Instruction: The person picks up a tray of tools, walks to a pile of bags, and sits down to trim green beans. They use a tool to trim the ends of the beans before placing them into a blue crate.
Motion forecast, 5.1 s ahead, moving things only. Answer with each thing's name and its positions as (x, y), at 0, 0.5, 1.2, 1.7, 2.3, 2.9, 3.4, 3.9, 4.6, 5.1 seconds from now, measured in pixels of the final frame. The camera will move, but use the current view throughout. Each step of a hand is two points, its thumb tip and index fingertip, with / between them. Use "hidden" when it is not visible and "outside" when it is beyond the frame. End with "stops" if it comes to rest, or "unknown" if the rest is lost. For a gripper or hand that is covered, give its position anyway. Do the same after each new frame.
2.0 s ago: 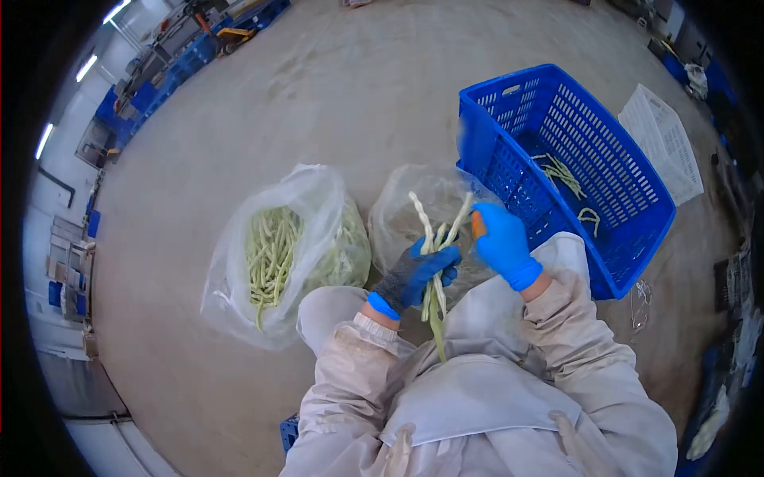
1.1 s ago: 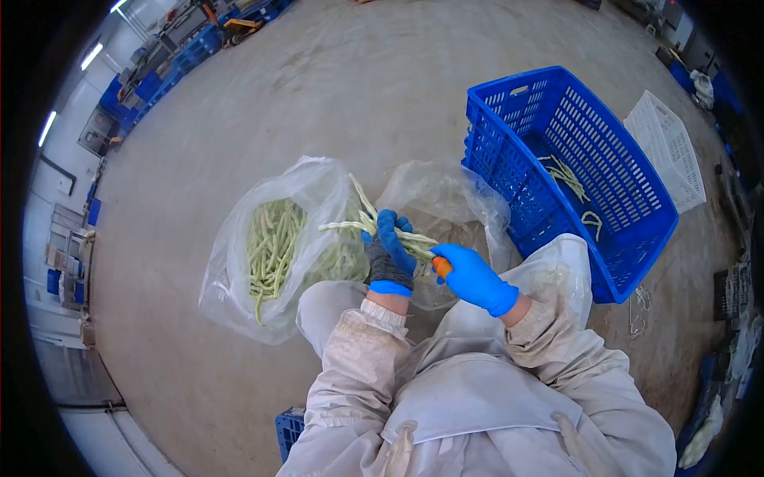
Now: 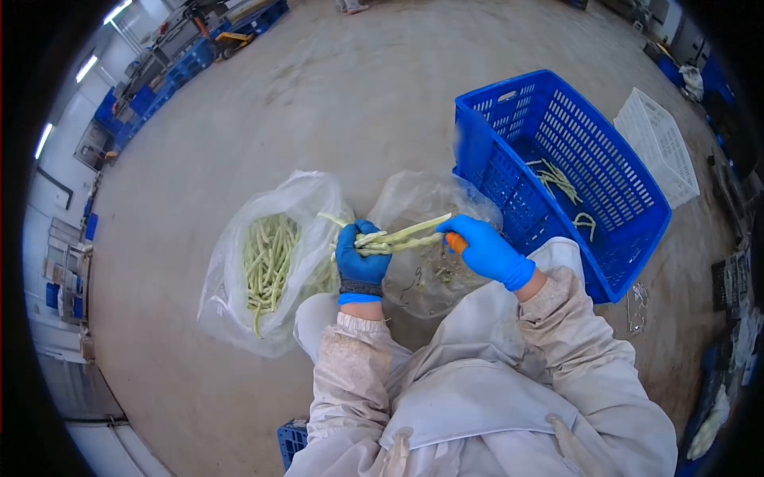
small bunch of green beans: (389, 238) (403, 246) (368, 243) (381, 231) (420, 251) (434, 233) (349, 242) (362, 249) (411, 236) (453, 240)
left hand: (352, 225)/(354, 233) (372, 216)/(385, 194) (340, 209)/(342, 183) (351, 212)/(354, 194) (424, 224)/(429, 221) (462, 243)/(459, 216) (329, 218)/(341, 202) (331, 225)/(349, 204) (399, 218)/(415, 198) (414, 212)/(439, 212)
right hand: (448, 239)/(441, 230) (433, 273)/(428, 264) (474, 289)/(456, 278) (475, 235)/(462, 232) (453, 292)/(446, 292) (473, 240)/(461, 240) (515, 230)/(508, 228) (449, 249)/(437, 208) (434, 258)/(428, 223) (481, 242)/(464, 234)

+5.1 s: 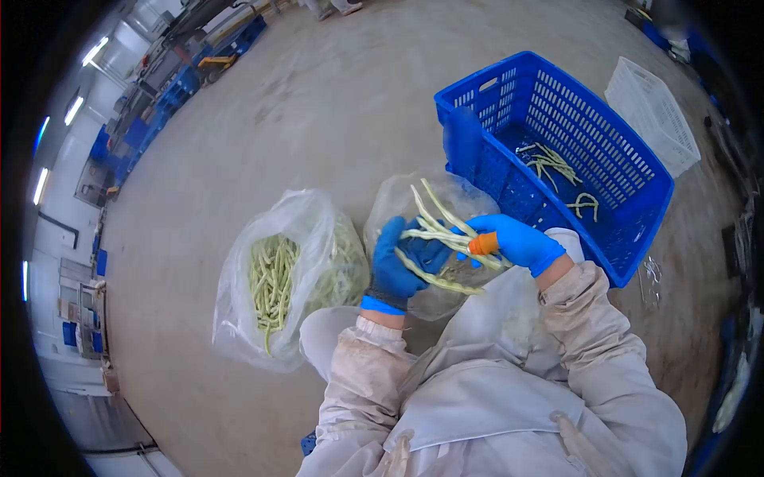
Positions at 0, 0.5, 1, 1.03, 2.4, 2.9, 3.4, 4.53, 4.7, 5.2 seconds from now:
small bunch of green beans: (454, 238) (537, 131) (539, 176) stops
single green bean: hidden hidden hidden hidden (545, 167) (539, 149) (500, 110) (403, 180) (403, 187) (392, 196)
left hand: (400, 222)/(426, 218) (384, 101)/(414, 101) (386, 168)/(382, 144) (375, 164)/(374, 146) (498, 162)/(492, 154) (495, 165)/(498, 153) (504, 152)/(508, 156) (404, 188)/(426, 175) (406, 193)/(426, 180) (421, 195)/(432, 187)
right hand: (470, 246)/(453, 238) (544, 140)/(536, 133) (598, 219)/(607, 215) (595, 220)/(602, 214) (534, 172)/(533, 175) (548, 147)/(539, 147) (525, 123)/(506, 119) (476, 213)/(467, 197) (475, 211)/(466, 199) (467, 208)/(463, 199)

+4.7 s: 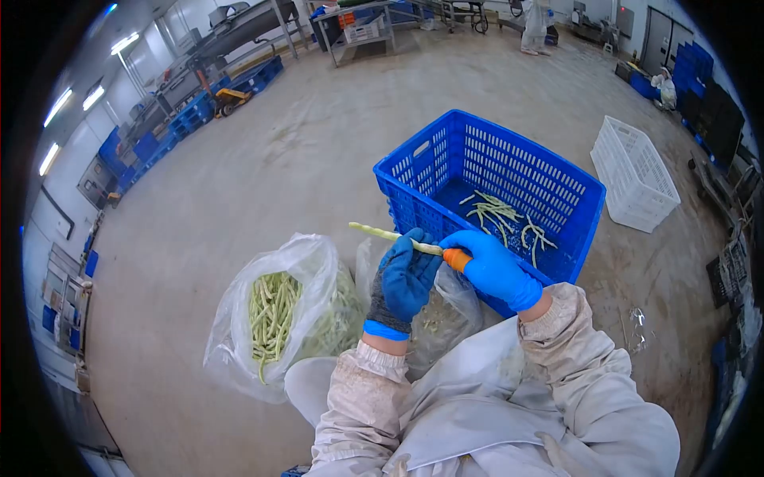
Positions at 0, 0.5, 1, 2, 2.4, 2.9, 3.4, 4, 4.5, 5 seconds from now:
single green bean: (396, 237) (387, 244) (404, 253) (402, 252) (421, 263) (378, 278) (509, 169) hidden hidden hidden
left hand: (399, 242)/(415, 234) (410, 244)/(418, 238) (399, 258)/(414, 244) (398, 263)/(413, 249) (419, 270)/(434, 267) (396, 292)/(405, 290) (472, 185)/(476, 160) (278, 334)/(273, 323) (252, 319)/(251, 313) (245, 285)/(235, 281)
right hand: (449, 256)/(443, 248) (445, 256)/(442, 249) (448, 254)/(441, 254) (446, 280)/(437, 273) (451, 290)/(448, 285) (488, 256)/(486, 249) (455, 317)/(453, 313) (446, 305)/(439, 293) (407, 309)/(401, 301) (418, 322)/(413, 315)

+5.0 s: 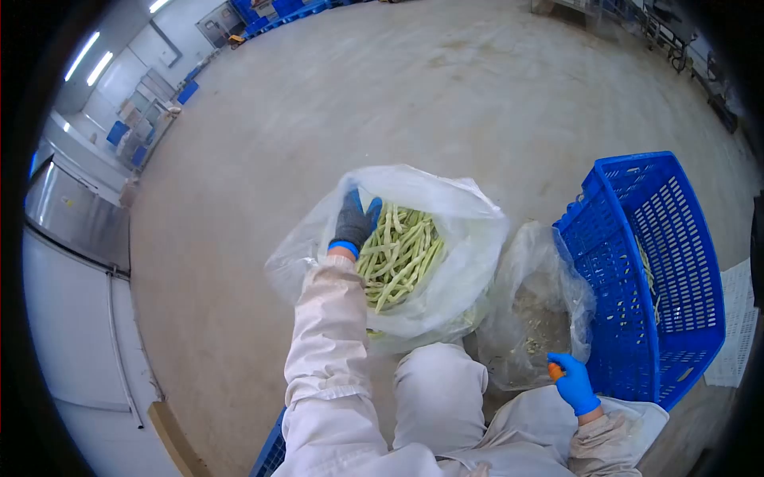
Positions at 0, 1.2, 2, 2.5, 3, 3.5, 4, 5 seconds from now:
large bunch of green beans: hidden (385, 235) (388, 245) (377, 245) (344, 225) (345, 209) (498, 275) (539, 343)
green beans on a long stem: hidden hidden hidden hidden hidden (422, 234) (580, 324) (607, 352)
plastic bag of green beans: (394, 253) (401, 266) stops
left hand: (375, 203)/(361, 189) (400, 233)/(393, 227) (408, 243)/(405, 236) (388, 242)/(385, 227) (367, 229)/(365, 212) (369, 226)/(378, 177) (523, 328)/(551, 184) (550, 357)/(577, 279)
right hand: (551, 369)/(551, 358) (550, 373)/(546, 362) (557, 373)/(554, 362) (562, 378)/(561, 367) (566, 381)/(563, 370) (571, 384)/(571, 374) (598, 326)/(611, 268) (588, 351)/(579, 315)

